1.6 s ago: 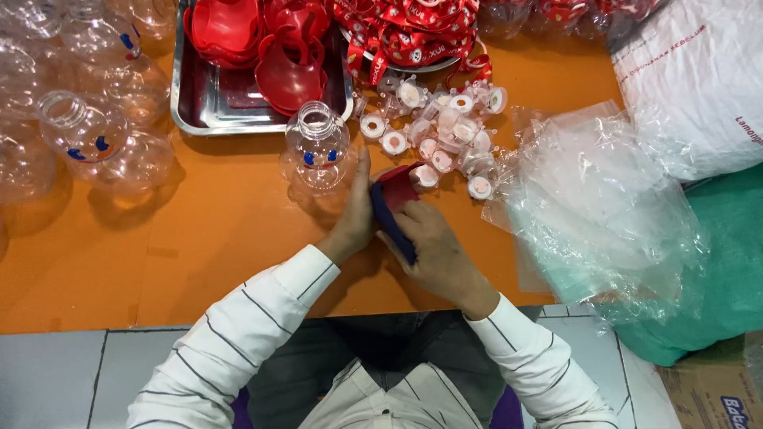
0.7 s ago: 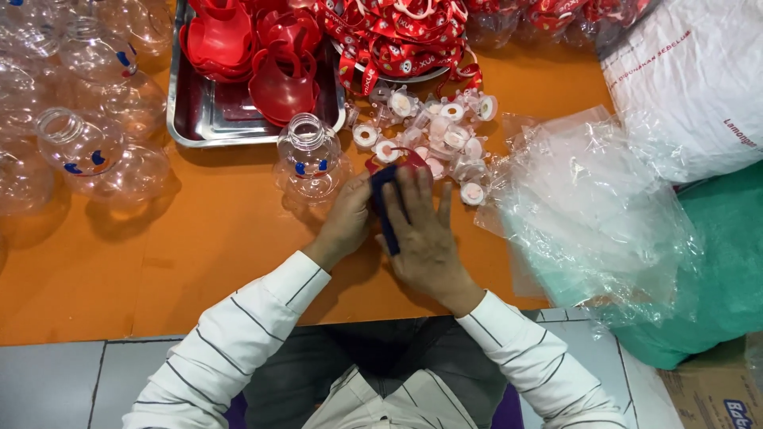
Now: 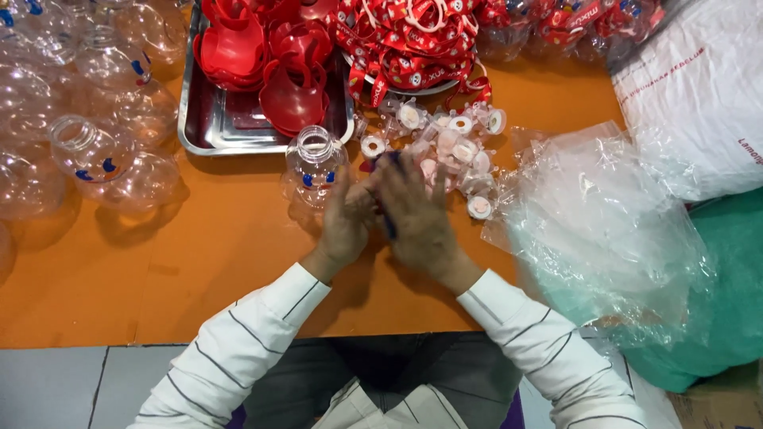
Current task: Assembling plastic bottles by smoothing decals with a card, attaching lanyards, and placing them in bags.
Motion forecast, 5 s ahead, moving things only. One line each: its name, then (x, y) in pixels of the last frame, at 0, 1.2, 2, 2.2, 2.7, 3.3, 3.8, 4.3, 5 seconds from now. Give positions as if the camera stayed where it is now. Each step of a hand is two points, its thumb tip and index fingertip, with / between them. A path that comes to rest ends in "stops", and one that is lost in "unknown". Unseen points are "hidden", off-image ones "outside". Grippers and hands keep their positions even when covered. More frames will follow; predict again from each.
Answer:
red plastic cape piece: (377, 191) (387, 176) (414, 176) (394, 171) (421, 196) (401, 190) (390, 181) (381, 167) (396, 182)
dark blue card: (389, 191) (411, 179) (404, 188) (409, 180) (442, 159) (423, 172) (417, 180) (389, 189) (421, 175)
left hand: (336, 167)/(400, 175) (382, 174)/(391, 160) (400, 214)/(416, 213) (398, 195)/(413, 188) (404, 197)/(423, 179) (390, 190)/(403, 171) (373, 166)/(391, 151) (363, 163)/(376, 154) (317, 170)/(401, 162)
right hand: (376, 210)/(376, 168) (399, 205)/(410, 152) (406, 222)/(391, 173) (409, 223)/(394, 170) (467, 174)/(439, 151) (422, 212)/(413, 159) (403, 220)/(407, 168) (381, 226)/(382, 178) (416, 199)/(418, 147)

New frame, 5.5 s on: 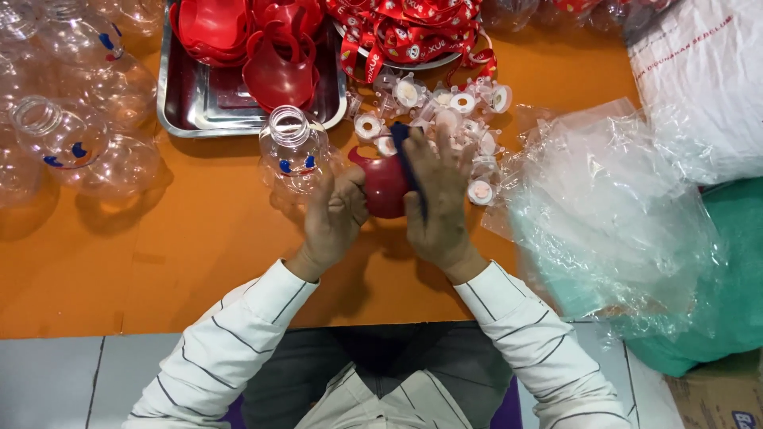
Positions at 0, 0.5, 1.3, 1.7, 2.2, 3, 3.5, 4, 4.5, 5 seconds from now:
red plastic cape piece: (384, 185) (388, 186) (381, 171) (370, 171) (378, 154) (372, 167) (374, 173) (388, 158) (381, 182) (392, 172)
dark blue card: (409, 167) (410, 165) (412, 161) (390, 167) (365, 194) (408, 165) (414, 168) (356, 200) (403, 204) (400, 184)
left hand: (320, 179)/(378, 181) (334, 180)/(400, 171) (312, 166)/(368, 128) (312, 162)/(369, 127) (281, 149)/(334, 133) (293, 142)/(366, 109) (293, 147)/(367, 118) (303, 154)/(366, 116) (380, 208)/(367, 127) (399, 197)/(420, 187)
right hand: (406, 194)/(403, 137) (412, 195)/(407, 141) (403, 195)/(404, 141) (387, 207)/(381, 157) (372, 223)/(356, 188) (407, 204)/(406, 151) (414, 202)/(413, 147) (359, 231)/(346, 194) (400, 206)/(390, 161) (394, 238)/(383, 179)

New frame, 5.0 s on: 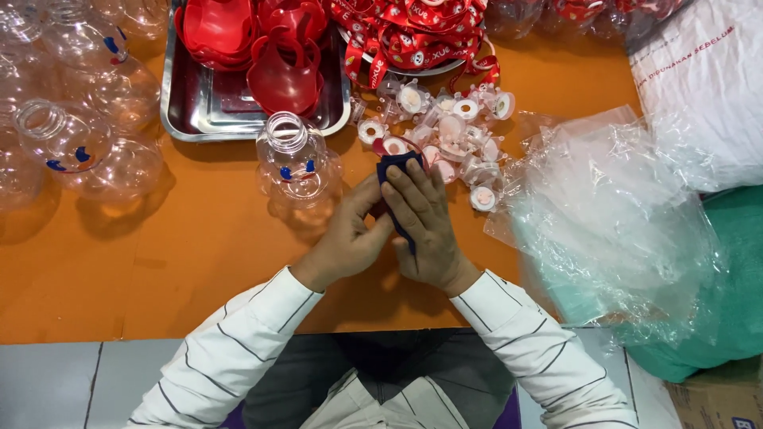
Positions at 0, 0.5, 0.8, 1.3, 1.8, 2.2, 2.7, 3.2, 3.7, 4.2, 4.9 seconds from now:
red plastic cape piece: (391, 179) (403, 167) (410, 160) (395, 188) (412, 198) (407, 164) (402, 166) (396, 163) (376, 166) stops
dark blue card: (399, 191) (412, 183) (393, 181) (417, 170) (432, 166) (383, 192) (373, 195) (369, 196) (399, 192) (397, 189) (402, 176)
left hand: (398, 204)/(419, 194) (407, 230)/(415, 239) (397, 203)/(416, 189) (374, 178)/(388, 161) (382, 178)/(397, 169) (369, 176)/(386, 161) (347, 156)/(389, 153) (344, 165)/(379, 142) (355, 168)/(370, 144) (350, 172)/(365, 153) (353, 166)/(369, 149)
right hand: (393, 245)/(383, 185) (428, 228)/(404, 171) (398, 235)/(384, 179) (427, 220)/(409, 164) (473, 196)/(442, 143) (368, 245)/(362, 193) (356, 230)/(353, 186) (366, 218)/(354, 185) (383, 211)/(392, 164) (383, 212)/(392, 162) (397, 201)/(396, 155)

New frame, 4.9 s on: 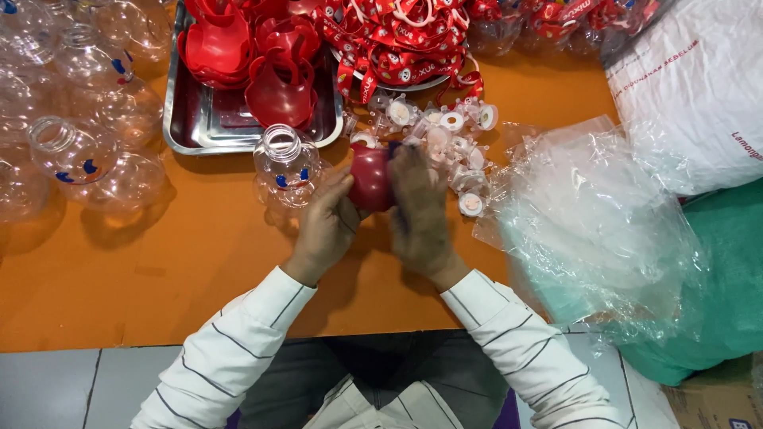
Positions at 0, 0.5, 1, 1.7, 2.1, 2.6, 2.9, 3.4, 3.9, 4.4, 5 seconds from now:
red plastic cape piece: (372, 179) (374, 246) (350, 273) (365, 264) (362, 258) (359, 257) (333, 258) (316, 247) (326, 244) (331, 245) (320, 236)
dark blue card: (397, 185) (420, 180) (375, 217) stops
clear snowman bottle: (290, 175) (290, 175) (290, 175) (290, 175) (306, 177) (307, 189) (308, 198) (307, 195) (309, 204) (315, 204) (317, 202)
left hand: (350, 174)/(365, 158) (354, 264)/(360, 243) (337, 292)/(336, 278) (292, 201)/(244, 128) (311, 180)/(264, 129) (327, 205)/(272, 140) (336, 246)/(257, 154) (309, 226)/(275, 171) (306, 224)/(293, 161) (317, 225)/(301, 164) (348, 254)/(291, 171)
right hand: (392, 206)/(390, 162) (428, 194)/(420, 167) (391, 241)/(369, 214) (390, 220)/(374, 226) (387, 215)/(373, 223) (383, 216)/(371, 224) (347, 220)/(341, 233) (331, 205)/(328, 225) (335, 199)/(333, 218) (344, 190)/(338, 210) (351, 185)/(345, 206)

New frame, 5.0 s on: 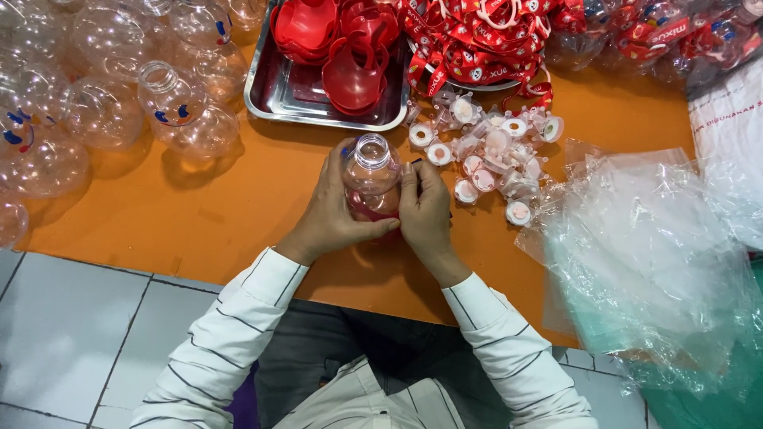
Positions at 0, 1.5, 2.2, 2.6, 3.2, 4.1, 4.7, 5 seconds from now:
red plastic cape piece: (372, 209) (368, 172) (360, 184) (361, 177) (362, 177) (366, 162) (367, 151) (367, 151)
clear snowman bottle: (372, 180) (369, 161) (360, 173) (362, 171) (364, 169) (367, 162) stops
left hand: (396, 230)/(359, 142) (382, 211)/(328, 133) (382, 214)/(334, 147) (382, 211)/(338, 147) (387, 212)/(339, 147) (389, 194)/(327, 115) (353, 177)/(342, 131) (335, 171)/(336, 132)
right hand: (410, 166)/(400, 186) (357, 208)/(392, 142) (366, 203)/(394, 150) (368, 207)/(394, 151) (372, 205)/(396, 154) (389, 192)/(414, 140) (417, 134)/(428, 110) (460, 55)/(482, 30)

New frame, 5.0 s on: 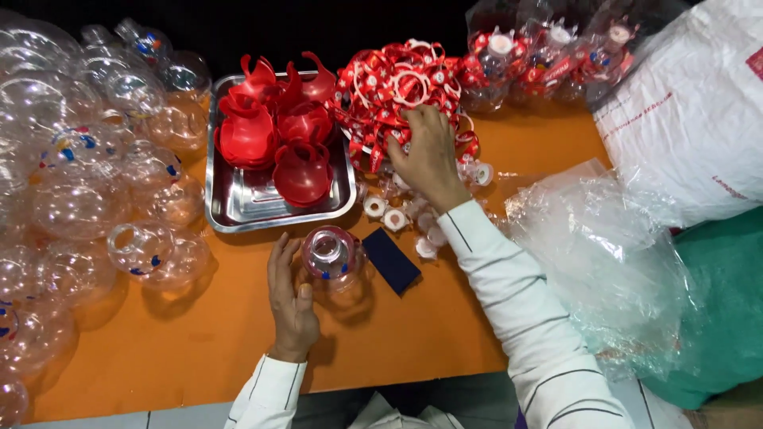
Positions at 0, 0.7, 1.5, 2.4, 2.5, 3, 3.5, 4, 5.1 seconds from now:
red lanyard with pink ring: (409, 95) (400, 60) (359, 298) (395, 329) (400, 331) (405, 314) (391, 330) (380, 337) (367, 348)
left hand: (305, 286)/(298, 242) (295, 283)/(296, 245) (371, 314)/(329, 274) (348, 340)/(353, 322) (338, 350)/(347, 332) (326, 329)/(333, 331) (351, 359)/(328, 321) (375, 346)/(382, 321) (351, 342)/(353, 304)
right hand: (388, 142)/(401, 118) (435, 72)/(421, 68) (397, 293)/(384, 272) (457, 282)/(455, 270) (471, 279)/(470, 267) (483, 277)/(482, 265) (451, 296)/(449, 287) (404, 333)/(398, 311) (414, 334)/(413, 321)

